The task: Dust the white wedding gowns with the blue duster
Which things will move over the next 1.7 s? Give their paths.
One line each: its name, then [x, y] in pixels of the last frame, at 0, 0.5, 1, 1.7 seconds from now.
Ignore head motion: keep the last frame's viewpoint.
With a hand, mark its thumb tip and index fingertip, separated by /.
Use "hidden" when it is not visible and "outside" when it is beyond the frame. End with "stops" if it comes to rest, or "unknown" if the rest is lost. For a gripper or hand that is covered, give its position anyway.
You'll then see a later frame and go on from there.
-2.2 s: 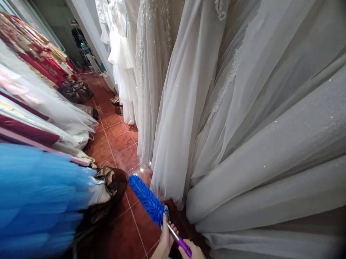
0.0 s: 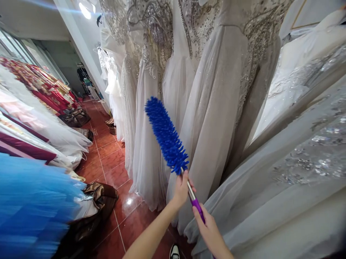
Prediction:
blue duster with purple handle: [176, 158] [174, 197] [185, 165] outside
left hand: [187, 172]/[190, 180] [183, 201]/[183, 210] [187, 179]/[193, 184] outside
right hand: [194, 209]/[190, 207] [185, 233]/[184, 238] [192, 215]/[192, 217] outside

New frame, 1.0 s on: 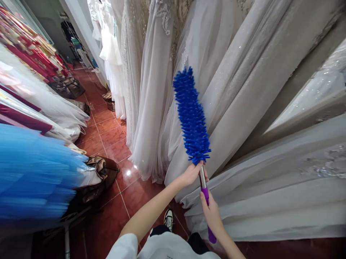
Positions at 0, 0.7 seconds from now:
blue duster with purple handle: [198, 147] [167, 231]
left hand: [202, 162]/[206, 167] [185, 227]/[192, 232]
right hand: [202, 195]/[199, 195] [215, 257]/[212, 255]

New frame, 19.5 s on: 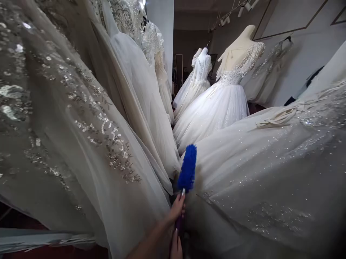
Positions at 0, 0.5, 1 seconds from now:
blue duster with purple handle: [185, 183] [167, 139] [203, 165]
left hand: [184, 192]/[184, 197] [170, 142]/[169, 146] [205, 171]/[207, 175]
right hand: [163, 204]/[159, 207] [171, 159]/[170, 166] [207, 190]/[207, 202]

